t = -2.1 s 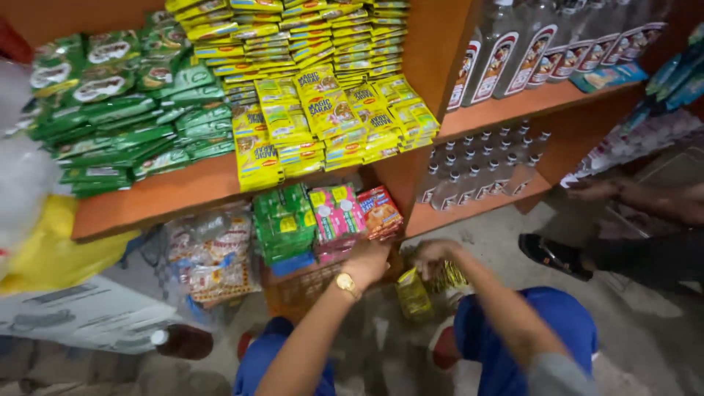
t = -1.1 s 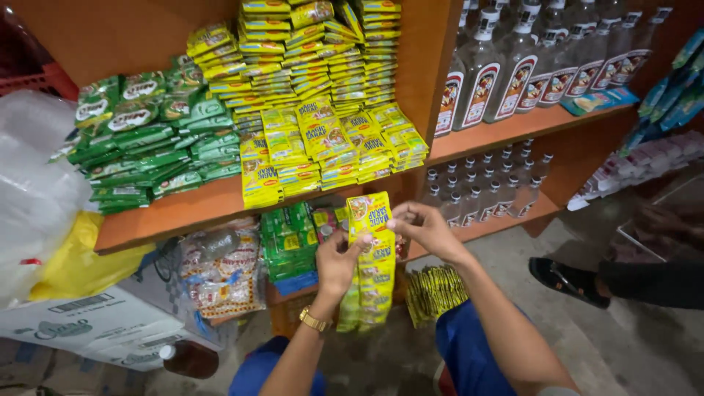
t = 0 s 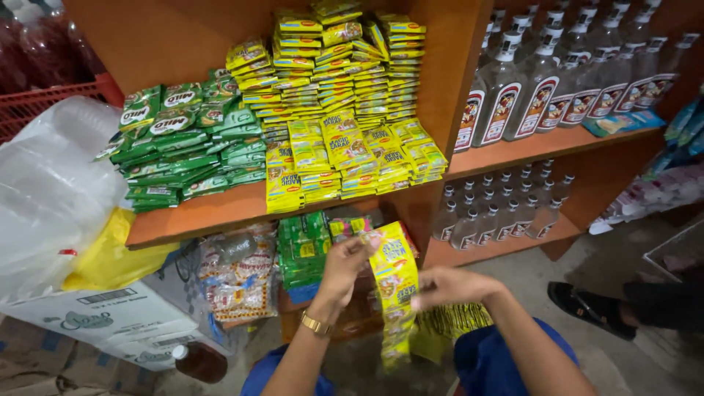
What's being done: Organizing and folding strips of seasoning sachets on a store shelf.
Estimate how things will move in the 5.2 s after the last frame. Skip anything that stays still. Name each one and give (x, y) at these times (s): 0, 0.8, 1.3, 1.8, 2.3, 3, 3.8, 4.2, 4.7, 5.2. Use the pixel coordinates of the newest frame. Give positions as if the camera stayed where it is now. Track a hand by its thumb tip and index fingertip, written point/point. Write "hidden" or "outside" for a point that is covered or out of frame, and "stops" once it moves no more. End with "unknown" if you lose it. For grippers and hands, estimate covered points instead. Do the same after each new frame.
strip of yellow seasoning sachets: (395, 286) (402, 281) (400, 283) (394, 284) (404, 280) (406, 283) (416, 281) (420, 261) (421, 266) (425, 267)
left hand: (375, 244)/(381, 243) (389, 254)/(391, 252) (380, 249)/(381, 255) (381, 242)/(384, 230) (388, 237)/(391, 232) (394, 234)/(396, 230) (423, 268)/(422, 263) (420, 258)/(423, 254) (417, 251)/(422, 252) (416, 249)/(424, 255)
right hand: (413, 296)/(401, 294) (428, 237)/(413, 247) (420, 233)/(414, 232) (417, 241)/(410, 240) (420, 230)/(420, 225) (419, 229)/(416, 226) (441, 213)/(439, 212) (429, 224)/(433, 199) (429, 222)/(436, 202) (438, 214)/(448, 196)

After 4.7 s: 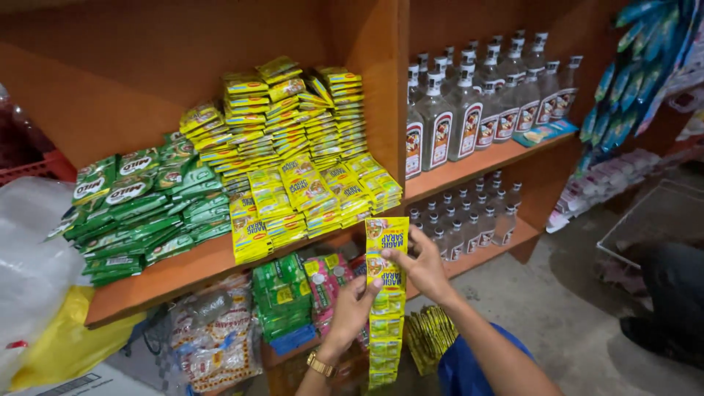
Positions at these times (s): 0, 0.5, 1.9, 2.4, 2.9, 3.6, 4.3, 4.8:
strip of yellow seasoning sachets: (386, 295) (389, 295) (364, 319) (353, 288) (361, 260) (374, 286) (358, 285) (359, 271)
left hand: (380, 281)/(387, 281) (379, 279)/(389, 283) (357, 278)/(350, 266) (340, 251)/(337, 241) (358, 262)/(357, 253) (367, 267)/(374, 264) (342, 258)/(346, 254) (348, 241)/(344, 231)
right hand: (384, 252)/(388, 232) (391, 243)/(397, 224) (381, 254)/(375, 250) (349, 255)/(349, 234) (353, 222)/(354, 202) (377, 233)/(375, 212) (381, 292)/(346, 275) (359, 224)/(346, 226)

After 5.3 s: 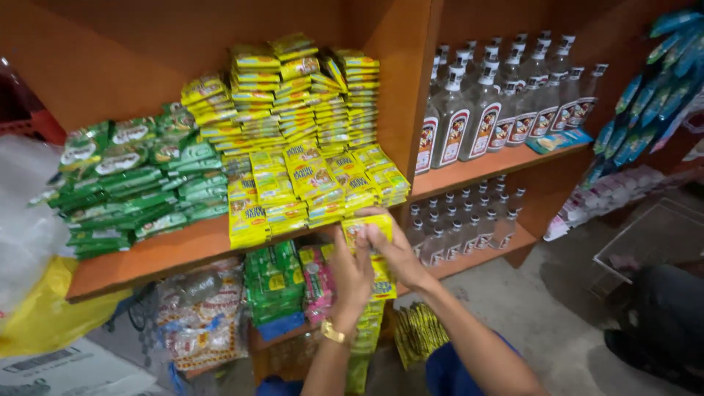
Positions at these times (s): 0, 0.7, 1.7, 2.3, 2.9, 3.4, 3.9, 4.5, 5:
strip of yellow seasoning sachets: (371, 266) (388, 255) (399, 263) (368, 282) (372, 271) (369, 285) (338, 267) (342, 273) (349, 281)
left hand: (361, 227)/(353, 216) (376, 261)/(376, 256) (338, 263)/(338, 247) (330, 257)/(320, 251) (331, 251)/(327, 257) (359, 261)/(358, 251) (323, 245)/(325, 237) (342, 250)/(336, 240) (361, 261)/(349, 250)
right hand: (381, 222)/(359, 212) (396, 215)/(395, 201) (409, 232)/(398, 219) (364, 261)/(356, 246) (364, 236)/(359, 232) (358, 235)/(363, 223) (354, 284)/(352, 257) (361, 244)/(363, 247) (353, 251)/(344, 231)

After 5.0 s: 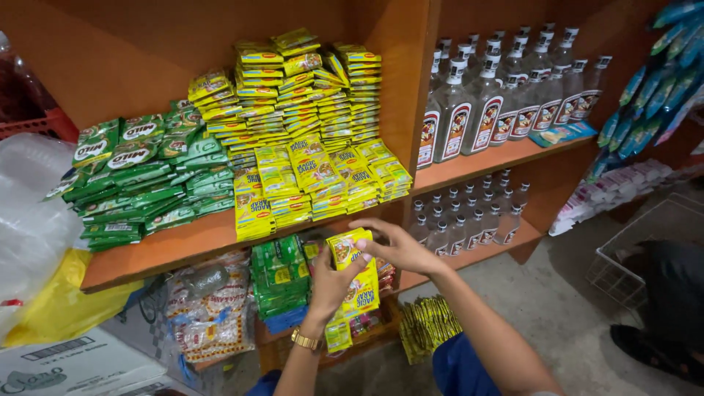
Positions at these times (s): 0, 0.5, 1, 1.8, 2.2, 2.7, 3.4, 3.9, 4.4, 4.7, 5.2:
strip of yellow seasoning sachets: (354, 275) (363, 267) (365, 266) (364, 269) (379, 270) (378, 267) (341, 272) (317, 280) (365, 282) (371, 280) (371, 265)
left hand: (367, 256)/(355, 245) (365, 249)/(346, 237) (381, 264)/(344, 233) (376, 255)/(365, 242) (363, 243)/(360, 238) (376, 247)/(373, 235) (307, 235)/(321, 231) (278, 240)/(295, 232) (362, 250)/(365, 248) (370, 246)/(366, 236) (357, 239)/(361, 239)
right hand: (358, 245)/(349, 226) (360, 238)/(358, 223) (361, 241)/(362, 225) (381, 240)/(360, 233) (378, 256)/(374, 242) (373, 263)/(380, 240) (370, 308)/(362, 279) (405, 277)/(395, 264) (391, 254)/(385, 244) (384, 255)/(378, 245) (383, 263)/(384, 238)

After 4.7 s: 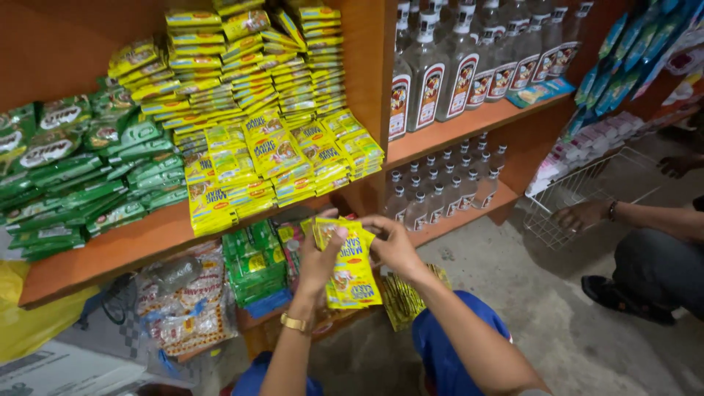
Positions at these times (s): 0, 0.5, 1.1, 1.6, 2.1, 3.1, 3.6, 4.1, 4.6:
strip of yellow seasoning sachets: (347, 263) (345, 248) (336, 237) (364, 267) (359, 263) (358, 252) (359, 258) (359, 256) (352, 250)
left hand: (343, 229)/(339, 217) (329, 221)/(334, 219) (359, 233)/(347, 215) (359, 244)/(363, 231) (357, 247)/(349, 221) (358, 235)/(357, 221) (353, 232)/(360, 225) (356, 233)/(359, 220) (350, 227)/(346, 215)
right hand: (360, 235)/(353, 225) (358, 245)/(358, 218) (345, 260)/(356, 213) (366, 222)/(350, 206) (372, 226)/(360, 200) (355, 260)/(360, 210) (362, 225)/(360, 202) (374, 218)/(348, 220) (370, 227)/(358, 207)

